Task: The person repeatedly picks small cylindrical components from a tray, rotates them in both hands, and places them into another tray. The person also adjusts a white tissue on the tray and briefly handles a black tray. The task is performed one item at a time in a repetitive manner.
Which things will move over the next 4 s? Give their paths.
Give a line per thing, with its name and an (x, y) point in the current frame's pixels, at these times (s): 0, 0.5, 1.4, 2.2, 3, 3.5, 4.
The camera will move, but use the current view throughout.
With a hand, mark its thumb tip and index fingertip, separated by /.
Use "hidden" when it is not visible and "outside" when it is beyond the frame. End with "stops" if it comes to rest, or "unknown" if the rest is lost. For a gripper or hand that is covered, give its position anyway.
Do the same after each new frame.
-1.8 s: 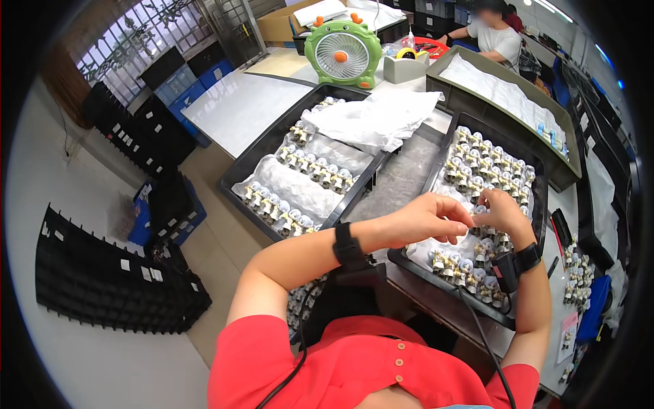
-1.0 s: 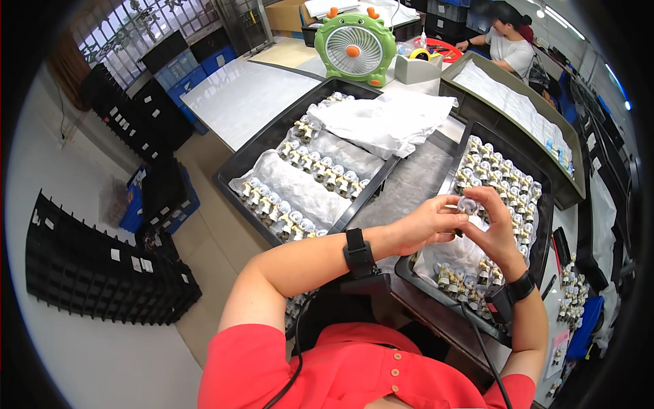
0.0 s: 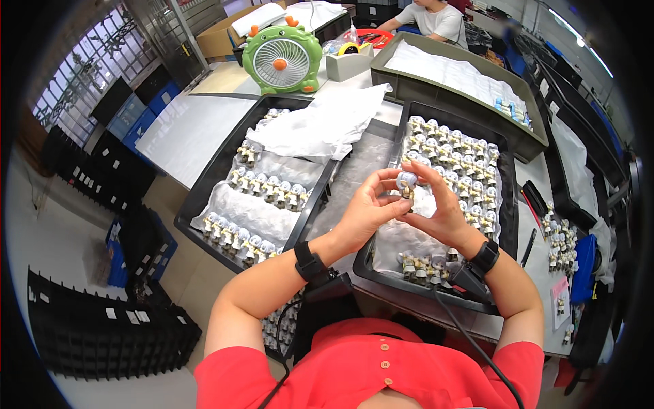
small white-haired figurine: (406, 187) (406, 188) (413, 189) (402, 199) (408, 192) (406, 193) (402, 201)
left hand: (407, 202)/(401, 171) (408, 201)/(404, 170) (391, 180)/(410, 172) (407, 203)/(411, 188) (394, 182)/(412, 178) (400, 192)/(409, 174) (394, 205)/(390, 176)
right hand: (403, 216)/(413, 163) (403, 212)/(413, 163) (403, 217)/(425, 150) (398, 225)/(404, 168) (394, 226)/(417, 149) (398, 220)/(414, 151) (394, 202)/(394, 156)

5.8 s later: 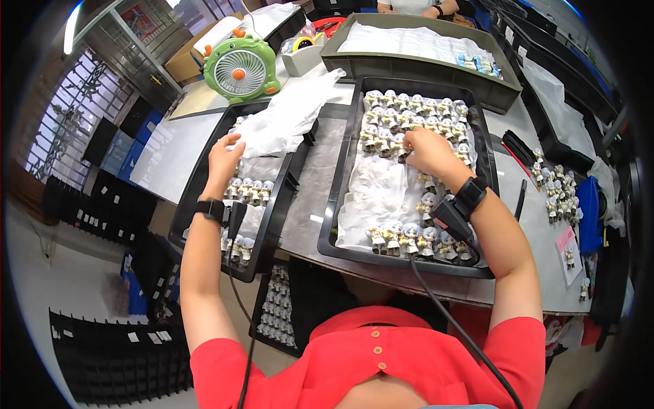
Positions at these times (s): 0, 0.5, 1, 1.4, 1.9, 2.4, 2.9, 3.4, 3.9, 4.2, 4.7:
small white-haired figurine: (408, 149) (409, 141) (354, 159) (350, 164) (349, 163) (347, 167) (343, 174) (345, 170) (342, 169) (339, 164) (338, 163)
left hand: (245, 146)/(241, 139) (357, 174)/(364, 162) (352, 165)/(352, 138) (342, 163)/(354, 140) (335, 158)/(351, 140) (369, 185)/(356, 146) (349, 164)/(373, 159) (333, 152)/(368, 151) (329, 150)/(362, 148) (324, 148)/(359, 144) (324, 149)/(360, 146)
right hand: (414, 153)/(409, 145) (413, 157)/(400, 119) (366, 182)/(349, 131) (363, 186)/(352, 135) (361, 190)/(359, 122) (362, 184)/(346, 138) (351, 203)/(349, 132) (355, 200)/(347, 143) (355, 196)/(350, 143) (354, 190)/(361, 151) (355, 189)/(363, 158)

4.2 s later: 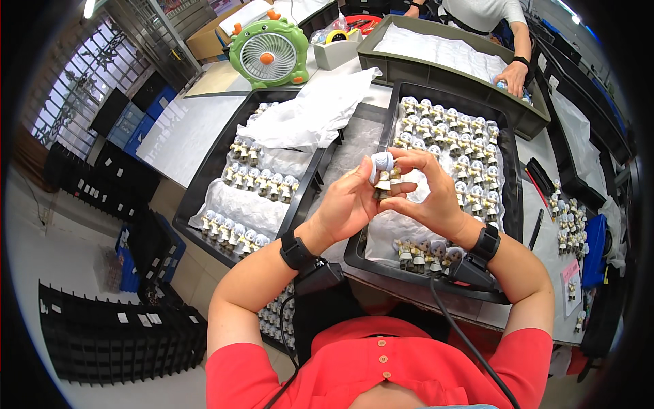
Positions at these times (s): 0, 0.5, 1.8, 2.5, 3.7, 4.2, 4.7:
small white-haired figurine: (383, 174) (383, 173) (380, 164) (260, 158) hidden (263, 155) (263, 155)
small white-haired figurine: (404, 253) (404, 253) (404, 253) (404, 253) (404, 253) (407, 243) (399, 179)
left hand: (363, 153)/(399, 154) (362, 153)/(398, 155) (367, 152)/(390, 143) (256, 163)/(258, 144) (298, 144)/(289, 126) (409, 189)/(409, 170) (387, 173)/(395, 160)
right hand: (387, 201)/(403, 162) (389, 200)/(404, 170) (398, 186)/(402, 173) (407, 166)/(409, 162) (408, 212)/(406, 201) (406, 257)/(398, 237) (406, 196)/(399, 142)

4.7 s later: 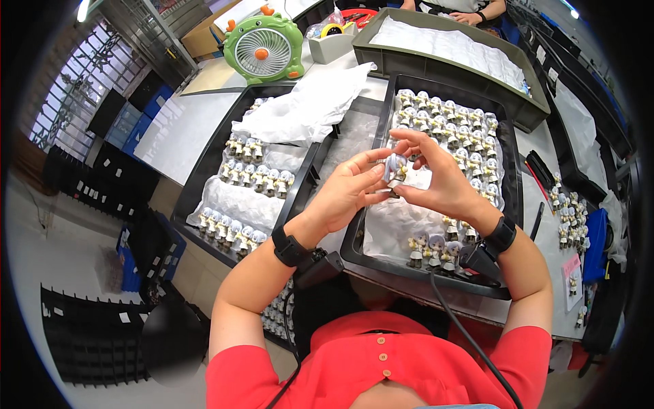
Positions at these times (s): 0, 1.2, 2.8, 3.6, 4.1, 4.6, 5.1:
left hand: (383, 165)/(391, 152) (375, 151)/(399, 145) (373, 151)/(387, 143) (374, 153)/(386, 142) (381, 161)/(387, 144) stops
right hand: (403, 189)/(394, 134) (393, 195)/(395, 128) stops

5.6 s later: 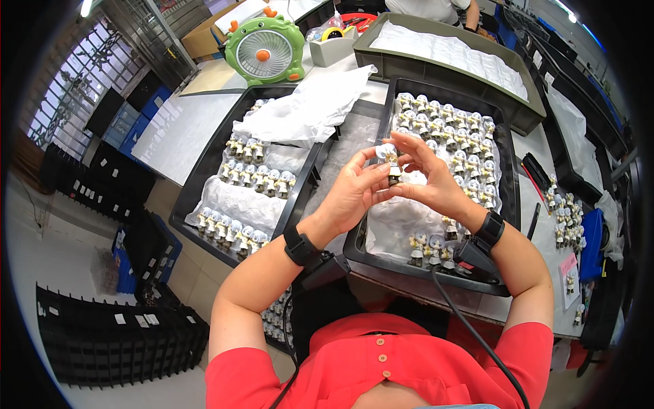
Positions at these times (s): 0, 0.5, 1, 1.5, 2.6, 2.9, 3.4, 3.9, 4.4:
small white-haired figurine: (390, 164) (391, 164) (390, 164) (389, 163) (388, 165) (388, 165) (389, 164) (388, 164) (420, 123)
right hand: (393, 190)/(396, 133) (394, 190)/(395, 133) (394, 191)/(394, 135) (394, 190)/(392, 137) (393, 193)/(389, 140) (392, 192)/(390, 140) (393, 193)/(390, 140) (392, 193)/(388, 138) (416, 156)/(424, 95)

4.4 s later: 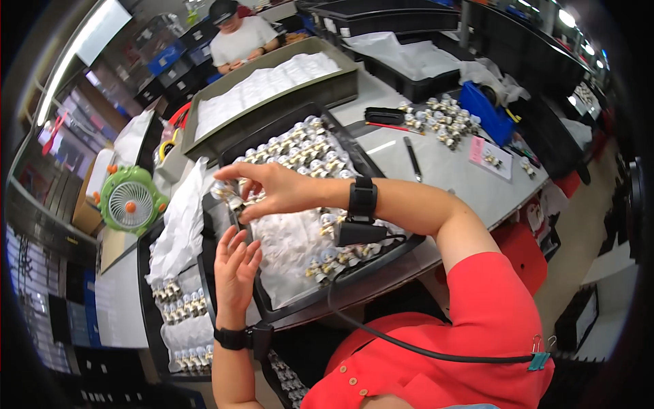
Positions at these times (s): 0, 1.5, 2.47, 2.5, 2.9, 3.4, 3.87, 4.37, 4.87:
small white-haired figurine: (229, 196) hidden hidden hidden hidden hidden (455, 241) (486, 181) (498, 149)
small white-haired figurine: (493, 160) (488, 150) (431, 232) (431, 232) (428, 236) (430, 236) (439, 211) (488, 149) (483, 148)
left hand: (241, 246)/(234, 227) (264, 254)/(260, 230) (426, 248)/(421, 214) (426, 248)/(421, 215) (429, 252)/(420, 218) (440, 252)/(425, 215) (428, 242)/(408, 209) (413, 266)/(410, 243) (415, 279)/(418, 261)
right hand: (246, 221)/(217, 174) (486, 159)/(489, 155) (433, 246)/(434, 233) (433, 246)/(434, 232) (431, 250)/(430, 236) (434, 247)/(422, 237) (444, 221)/(436, 212) (489, 160)/(495, 147) (498, 157)/(501, 138)

